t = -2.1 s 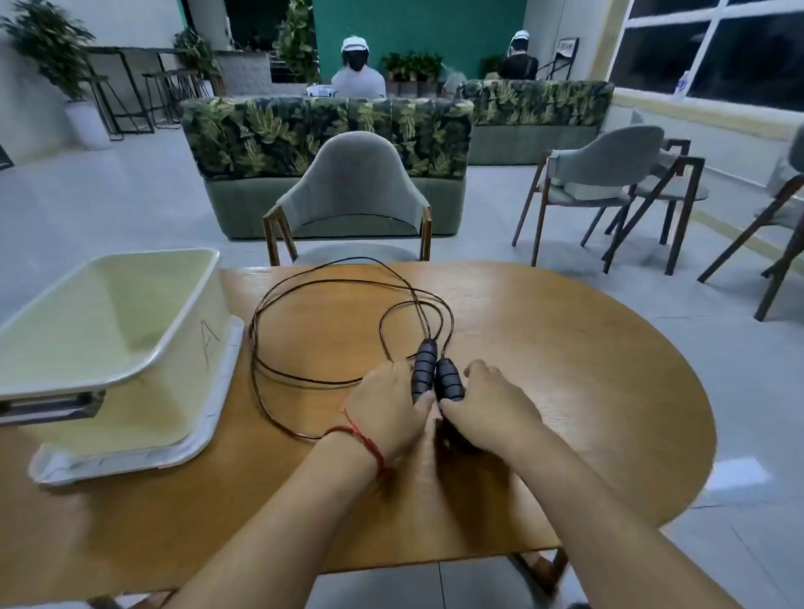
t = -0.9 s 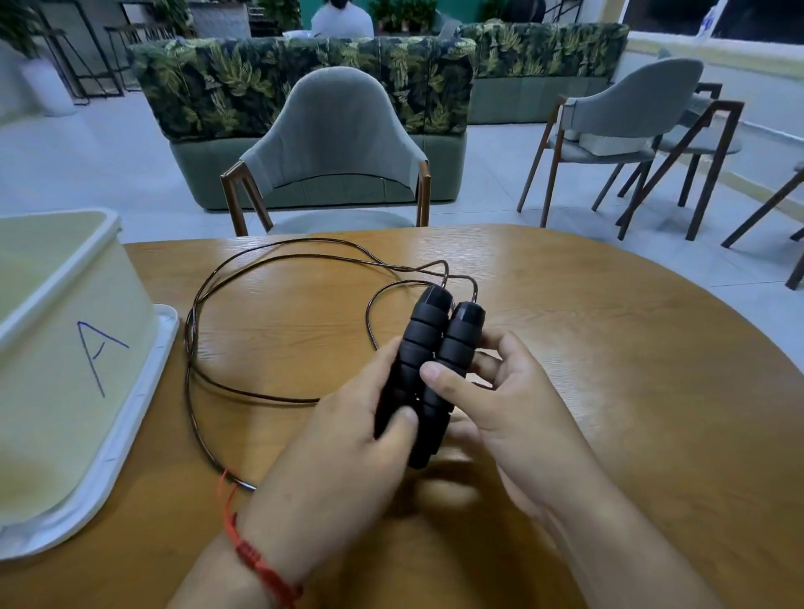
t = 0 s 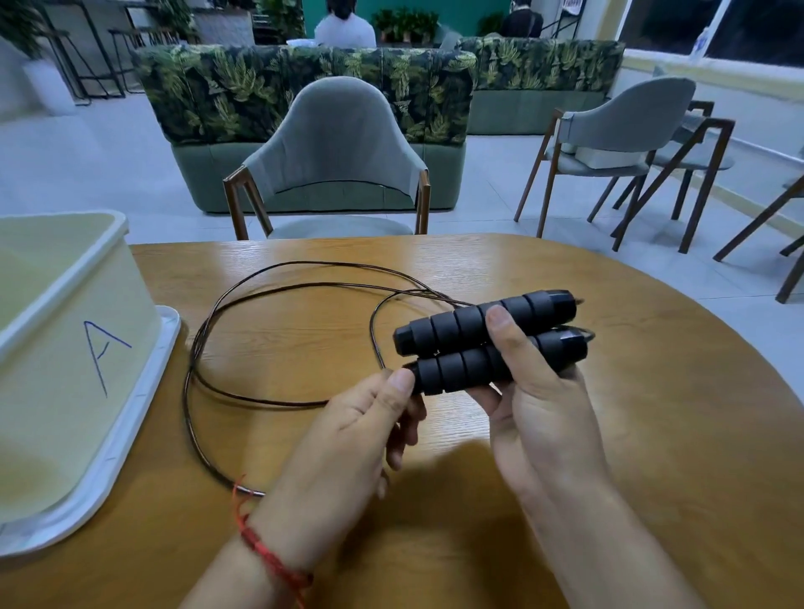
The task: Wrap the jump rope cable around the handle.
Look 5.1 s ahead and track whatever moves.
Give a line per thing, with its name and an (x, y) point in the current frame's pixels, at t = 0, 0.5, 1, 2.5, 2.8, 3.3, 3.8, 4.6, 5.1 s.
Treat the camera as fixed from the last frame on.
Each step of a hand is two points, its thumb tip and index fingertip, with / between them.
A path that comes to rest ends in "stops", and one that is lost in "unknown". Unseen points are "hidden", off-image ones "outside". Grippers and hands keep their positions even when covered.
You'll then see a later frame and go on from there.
black jump rope: (490, 342) (445, 367) (365, 401) (412, 462) (393, 442) (335, 378) (296, 379) (388, 460) (267, 358)
left hand: (412, 356)/(425, 423) (415, 449)/(412, 310) (380, 435)/(363, 400) (394, 448)/(419, 431) (365, 417)/(416, 368) (298, 373)/(346, 386) (292, 335)/(295, 350) (358, 412)/(384, 376) unknown
right hand: (494, 322)/(493, 320) (423, 353)/(418, 350) (466, 324)/(449, 320) (432, 375)/(455, 390) (393, 379)/(416, 410) (351, 400)/(351, 415) (354, 478)/(395, 502) (388, 398)/(405, 403) (335, 405)/(331, 440)

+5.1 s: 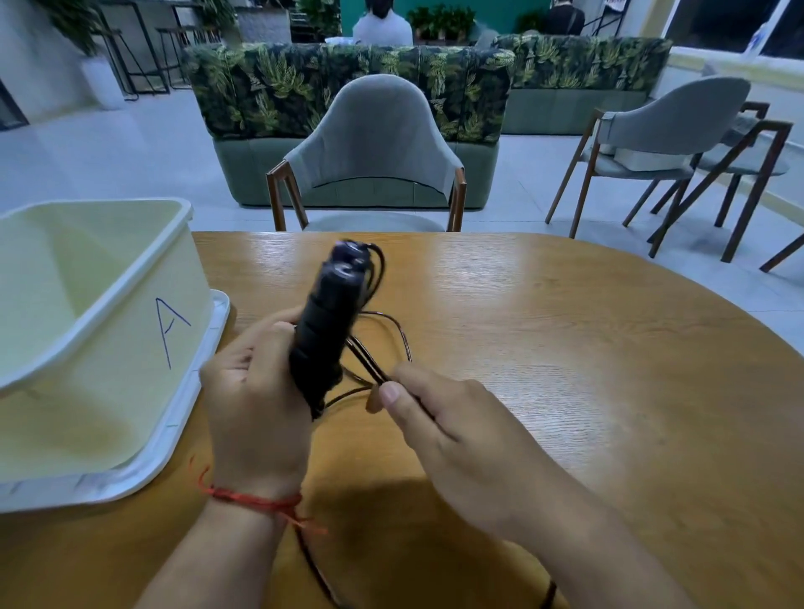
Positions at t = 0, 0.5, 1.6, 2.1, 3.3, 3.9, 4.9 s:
black jump rope: (324, 339) (313, 330) (436, 439) (386, 339) (374, 351) (439, 466) (362, 355)
right hand: (386, 387)/(380, 420) (403, 376)/(393, 410) (429, 352)/(480, 394) (379, 361)/(361, 369) (375, 378)/(362, 412) (436, 433)/(467, 419) (400, 389)/(387, 405)

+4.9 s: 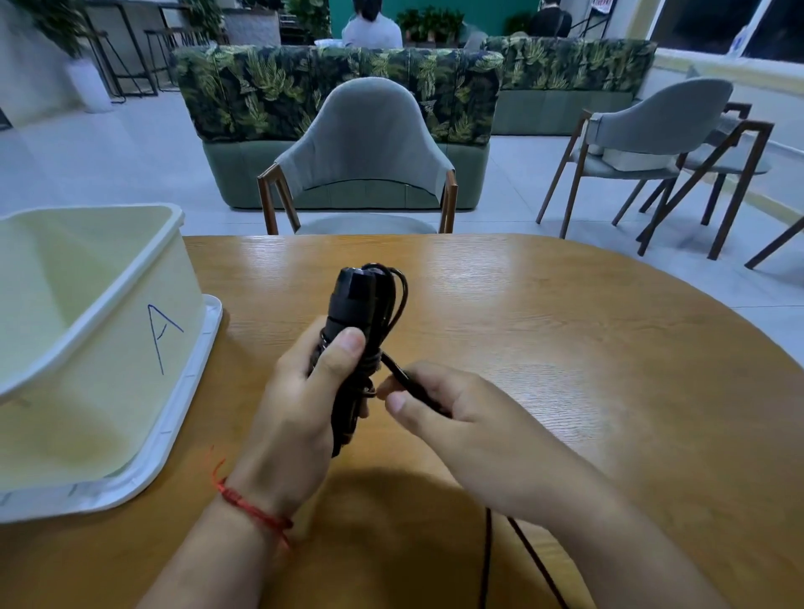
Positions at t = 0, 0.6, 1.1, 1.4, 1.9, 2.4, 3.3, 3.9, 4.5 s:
black jump rope: (356, 358) (381, 383) (415, 447) (421, 430) (358, 343) (393, 348) (424, 348) (426, 344) (417, 340)
left hand: (352, 340)/(377, 355) (412, 410)/(396, 330) (461, 474)/(450, 428) (456, 446)/(446, 377) (351, 317)/(374, 314) (351, 315)/(390, 308) (448, 394)/(419, 295) (392, 341)/(439, 384) (398, 379)/(391, 333)
right hand: (394, 391)/(381, 408) (404, 402)/(415, 442) (437, 407)/(460, 413) (439, 379)/(464, 411) (399, 355)/(366, 359) (410, 367)/(388, 346) (410, 338)/(399, 378) (450, 319)/(402, 370) (450, 328)/(408, 335)

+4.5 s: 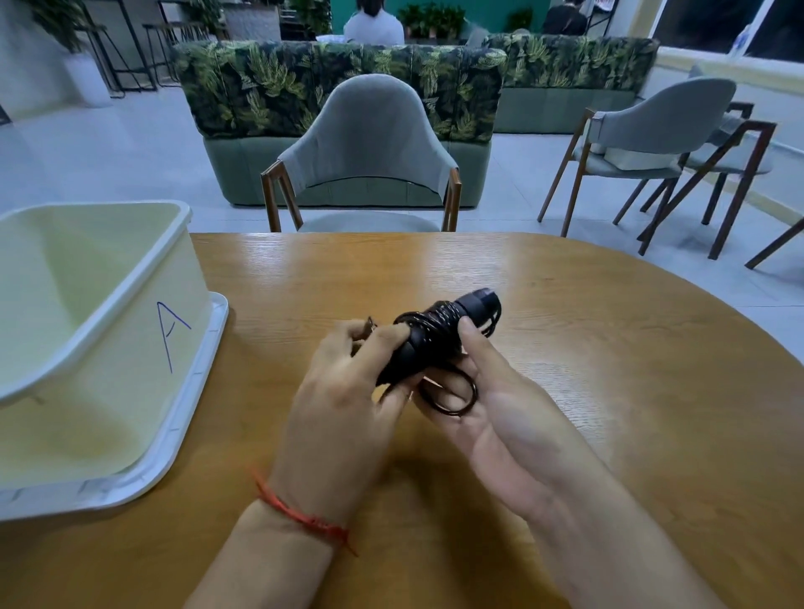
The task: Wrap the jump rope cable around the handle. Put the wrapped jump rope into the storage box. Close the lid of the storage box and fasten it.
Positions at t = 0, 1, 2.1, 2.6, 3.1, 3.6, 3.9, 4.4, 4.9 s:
black jump rope: (427, 339) (66, 210) (272, 401) stops
cream storage box marked A: (94, 339) (94, 339) (138, 337) (127, 327) (276, 238) (385, 301) (359, 355) (364, 390) (364, 390)
white box lid with grey handle: (117, 424) (117, 424) (117, 424) (117, 424) (130, 388) (80, 374) (65, 207) (269, 188) (355, 209)
left hand: (407, 377)/(400, 332) (150, 319)/(68, 254) outside outside (79, 382)/(69, 367) (63, 418)/(58, 415) outside unknown
right hand: (460, 327)/(417, 334) (167, 202)/(144, 196) (35, 266)/(64, 215) (152, 276)/(178, 284) (290, 281)/(291, 273) (404, 349)/(413, 330) (404, 391)/(426, 373) outside (533, 208)/(505, 189)

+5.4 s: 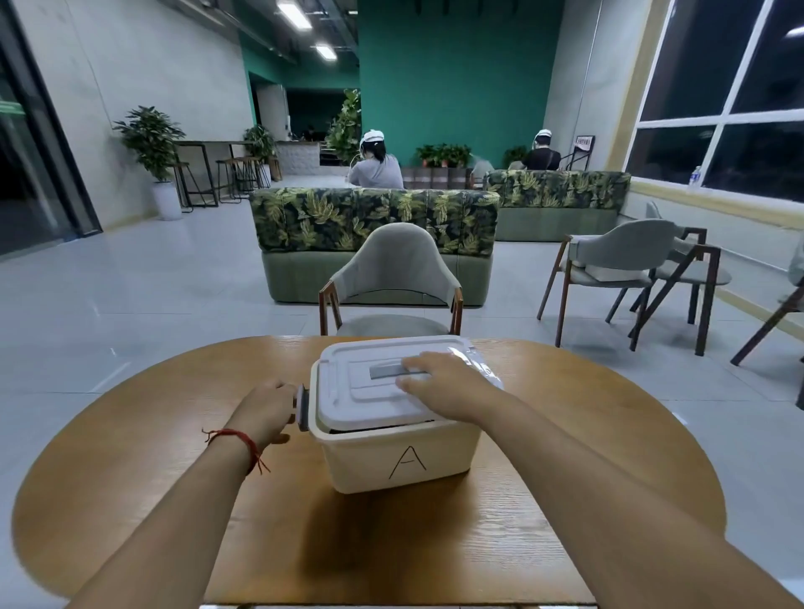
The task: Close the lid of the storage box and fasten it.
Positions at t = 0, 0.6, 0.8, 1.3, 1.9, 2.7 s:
cream storage box marked A: (400, 433) (400, 433) (400, 433) (400, 433) (399, 427) (236, 426)
white box lid with grey handle: (400, 379) (392, 390) (397, 389) (397, 389) (392, 374) (226, 376)
left hand: (288, 390)/(301, 397) (298, 397)/(304, 389) (301, 386)/(303, 383) (395, 394)/(382, 370) (420, 386)/(377, 368) (251, 366)/(246, 349)
right hand: (398, 375)/(399, 364) (375, 415)/(379, 385) (376, 413)/(378, 384) (475, 378)/(471, 388) (486, 391)/(488, 403) (274, 377)/(300, 354)

